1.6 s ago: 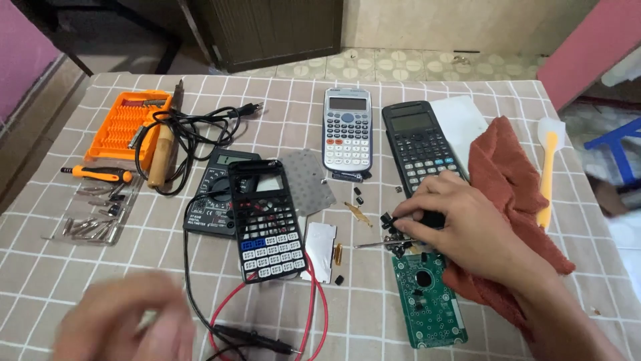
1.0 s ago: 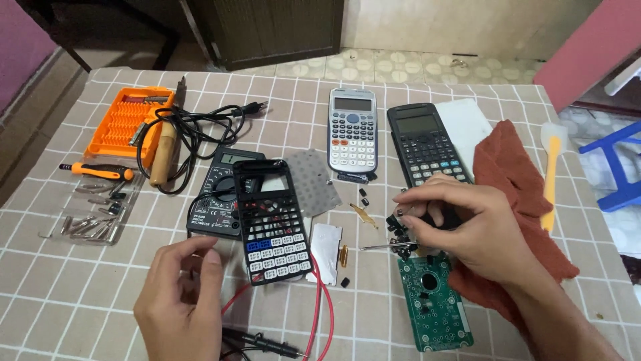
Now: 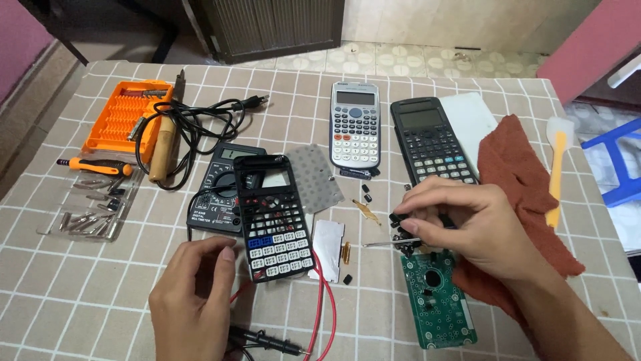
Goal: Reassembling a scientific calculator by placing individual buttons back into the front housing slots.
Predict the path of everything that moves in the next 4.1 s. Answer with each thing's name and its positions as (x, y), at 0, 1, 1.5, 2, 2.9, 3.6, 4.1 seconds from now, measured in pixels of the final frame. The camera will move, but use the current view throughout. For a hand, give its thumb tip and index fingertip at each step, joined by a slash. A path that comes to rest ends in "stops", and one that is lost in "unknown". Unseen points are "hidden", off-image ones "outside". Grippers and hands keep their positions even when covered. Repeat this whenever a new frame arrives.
blue-handled screwdriver: (415, 240) (415, 240) (415, 240) (415, 240) (415, 240) (415, 240) (430, 226)
small black calculator button: (399, 217) (413, 213) (414, 197) (412, 201) (434, 183) hidden hidden
left hand: (226, 251)/(232, 245) (225, 252)/(233, 246) (219, 242)/(227, 238) (249, 224)/(254, 258) (248, 233)/(259, 232) (243, 234)/(254, 237) (240, 234)/(251, 240)
right hand: (406, 228)/(397, 212) (419, 220)/(413, 206) (422, 207)/(416, 193) (416, 209)/(410, 199) (435, 191)/(431, 181) (417, 217)/(413, 209) (433, 247)/(423, 237)

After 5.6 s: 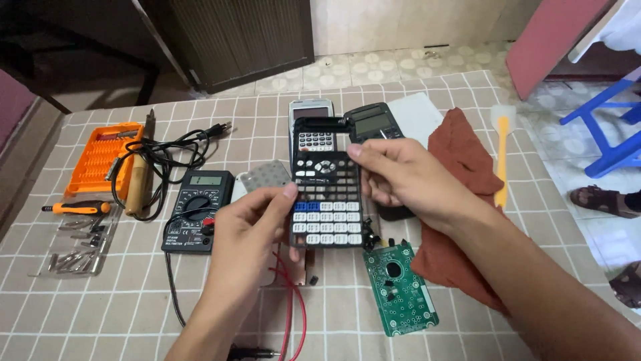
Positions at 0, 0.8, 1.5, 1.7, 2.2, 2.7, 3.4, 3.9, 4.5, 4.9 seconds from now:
black calculator front housing: (327, 186) (311, 179) (309, 175) (310, 176) (310, 175) (311, 176) (310, 177) (311, 177) stops
small silver-black calculator button: hidden hidden hidden hidden hidden (352, 238) (350, 239) (352, 204) (352, 183) (363, 175)
left hand: (293, 191)/(307, 206) (281, 143)/(326, 150) (275, 141)/(323, 147) (275, 142)/(325, 147) (276, 142)/(325, 146) (279, 142)/(327, 148) (279, 143)/(326, 148) (278, 144)/(328, 151) (283, 145)/(333, 154) (284, 144)/(334, 155)
right hand: (350, 151)/(357, 180) (332, 152)/(338, 182) (362, 249)/(361, 243) (361, 247)/(358, 243) (354, 242)/(356, 239) (363, 241)/(354, 237) (352, 241)/(348, 241) (357, 210)/(341, 193) (360, 193)/(356, 181) (368, 182)/(369, 170)

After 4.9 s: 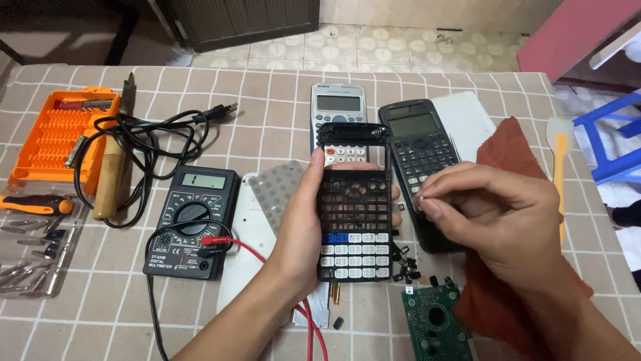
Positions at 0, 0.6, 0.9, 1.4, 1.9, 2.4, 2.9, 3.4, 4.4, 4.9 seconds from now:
black calculator front housing: (355, 202) (366, 209) (366, 210) (370, 214) (371, 214) (369, 213) (357, 203) (346, 196) stops
small silver-black calculator button: (418, 204) (396, 189) (366, 192) (371, 191) (372, 193) hidden hidden hidden hidden hidden
left hand: (318, 152)/(380, 172) (329, 156)/(390, 177) (334, 158)/(389, 169) (342, 162)/(395, 178) (337, 160)/(392, 174) (334, 154)/(398, 178) (320, 155)/(384, 172) (304, 148)/(369, 160) (301, 144)/(367, 156) (299, 145)/(366, 156)
right hand: (423, 213)/(427, 199) (405, 193)/(402, 184) (377, 197)/(370, 185) (377, 194)/(382, 182) (377, 190)/(389, 175) (384, 186)/(396, 167) (414, 187)/(424, 172) (432, 262)/(429, 267) (457, 282)/(444, 293) (426, 281)/(411, 257)

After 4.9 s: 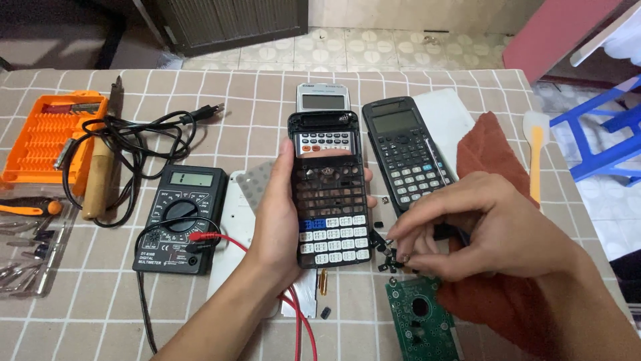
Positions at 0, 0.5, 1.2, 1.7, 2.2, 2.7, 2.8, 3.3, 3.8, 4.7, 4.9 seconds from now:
black calculator front housing: (330, 190) (330, 190) (331, 190) (333, 192) (356, 210) stops
small silver-black calculator button: hidden hidden (403, 259) (393, 225) (369, 200) (358, 206) (359, 205) (360, 208) (358, 206) stops
left hand: (286, 142)/(351, 152) (288, 143)/(353, 154) (289, 143)/(353, 154) (292, 147)/(355, 157) (316, 157)/(376, 178) (324, 160)/(379, 182) stops
right hand: (409, 268)/(394, 246) (399, 268)/(388, 233) (404, 279)/(401, 251) (401, 241)/(388, 224) (378, 202)/(375, 192) (367, 212)/(360, 197) (368, 213)/(364, 196) (364, 215)/(363, 202) (364, 213)/(364, 204) (356, 218)/(363, 206) (358, 215)/(360, 203)

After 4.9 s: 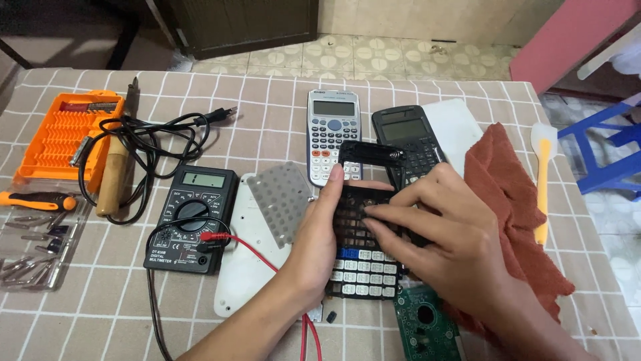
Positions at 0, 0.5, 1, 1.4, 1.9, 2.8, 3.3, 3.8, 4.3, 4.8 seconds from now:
black calculator front housing: (366, 219) (366, 219) (367, 219) (364, 217) (364, 218) (363, 217) (350, 204) (341, 196) (346, 201) (355, 209)
small silver-black calculator button: hidden hidden hidden hidden hidden hidden hidden (391, 262) (397, 229) (391, 209)
left hand: (334, 167)/(390, 189) (335, 165)/(390, 190) (336, 166)/(392, 190) (334, 164)/(390, 189) (333, 163)/(390, 189) (330, 164)/(387, 186) (310, 154)/(376, 174) (296, 146)/(363, 161) (304, 150)/(370, 169) (315, 155)/(382, 175)
right hand: (366, 220)/(369, 209) (373, 219)/(369, 215) (376, 216)/(372, 209) (370, 212)/(368, 206) (372, 216)/(373, 215) (379, 208)/(369, 201) (421, 187)/(416, 183) (393, 266)/(388, 265) (397, 240)/(393, 234) (392, 219)/(393, 201)

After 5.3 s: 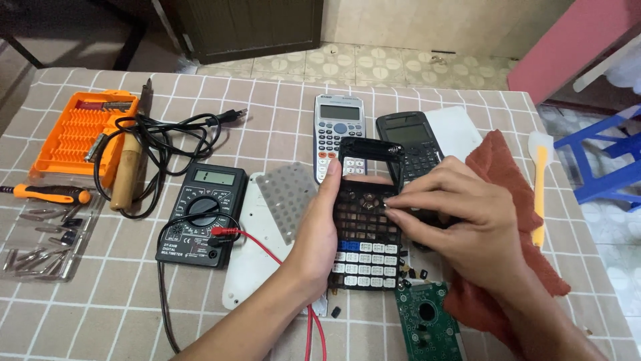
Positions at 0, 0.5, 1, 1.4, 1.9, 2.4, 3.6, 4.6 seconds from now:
black calculator front housing: (368, 214) (371, 218) (372, 220) (376, 222) (351, 198) (350, 197) (357, 205) (380, 227)
small black calculator button: hidden hidden hidden hidden hidden (400, 274) (414, 234) (376, 212)
left hand: (334, 162)/(386, 176) (341, 166)/(394, 188) (346, 168)/(396, 196) (349, 171)/(398, 195) (314, 151)/(377, 170) (311, 150)/(372, 165) (321, 155)/(380, 174) (353, 176)/(402, 196)
right hand: (388, 213)/(390, 205) (391, 209)/(383, 205) (391, 206)/(385, 203) (389, 205)/(390, 198) (415, 219)/(408, 218) (404, 279)/(397, 279) (420, 241)/(410, 235) (386, 216)/(375, 205)

